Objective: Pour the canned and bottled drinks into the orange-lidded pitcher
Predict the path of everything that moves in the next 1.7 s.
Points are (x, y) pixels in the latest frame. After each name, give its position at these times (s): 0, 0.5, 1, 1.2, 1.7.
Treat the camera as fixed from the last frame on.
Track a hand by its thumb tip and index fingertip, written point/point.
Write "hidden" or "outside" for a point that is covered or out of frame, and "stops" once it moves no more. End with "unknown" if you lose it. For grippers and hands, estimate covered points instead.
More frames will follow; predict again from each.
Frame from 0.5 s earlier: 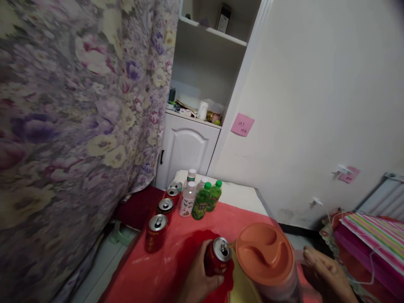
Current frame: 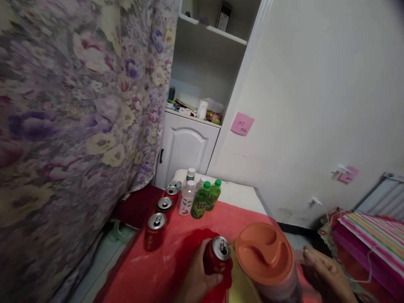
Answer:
orange-lidded clear pitcher: (267, 266) (265, 267) (260, 267) (259, 270) (271, 271)
red drink can: (217, 255) (217, 255) (217, 254) (216, 253) (210, 249)
right hand: (303, 249)/(314, 274) (301, 253)/(311, 277) (297, 255)/(302, 278) (298, 257)/(299, 280) (315, 268)/(310, 279)

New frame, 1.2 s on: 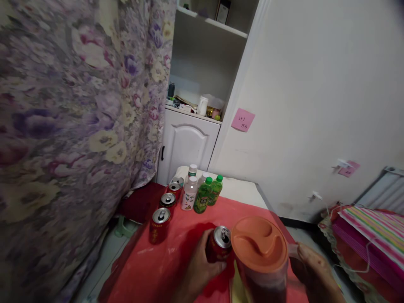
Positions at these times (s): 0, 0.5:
orange-lidded clear pitcher: (261, 259) (272, 260)
left hand: (226, 265)/(221, 232) (220, 257)/(213, 228)
right hand: (298, 247)/(299, 268) (314, 257)/(309, 267)

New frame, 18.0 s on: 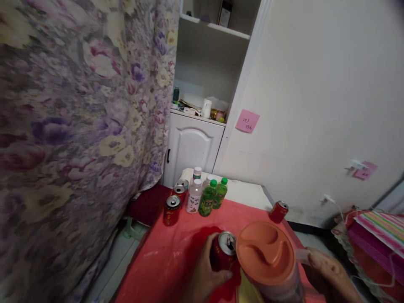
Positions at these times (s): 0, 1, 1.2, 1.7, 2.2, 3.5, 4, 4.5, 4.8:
orange-lidded clear pitcher: (268, 265) (270, 263) (270, 263) (272, 264) (273, 263) (276, 264) stops
right hand: (308, 251)/(314, 278) (306, 252)/(314, 276) (306, 251)/(310, 272) (307, 250)/(310, 270) (309, 250)/(314, 272) (314, 249)/(317, 270) (316, 247)/(318, 268) (316, 248)/(324, 274) (316, 247)/(320, 270)

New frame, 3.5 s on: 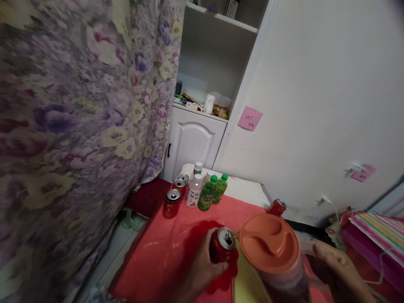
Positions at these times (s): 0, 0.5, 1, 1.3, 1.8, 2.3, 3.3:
right hand: (312, 244)/(313, 264) (314, 243)/(314, 263) (314, 244)/(320, 268) (314, 242)/(316, 264) (314, 244)/(322, 268) (313, 244)/(315, 262) (314, 244)/(310, 260)

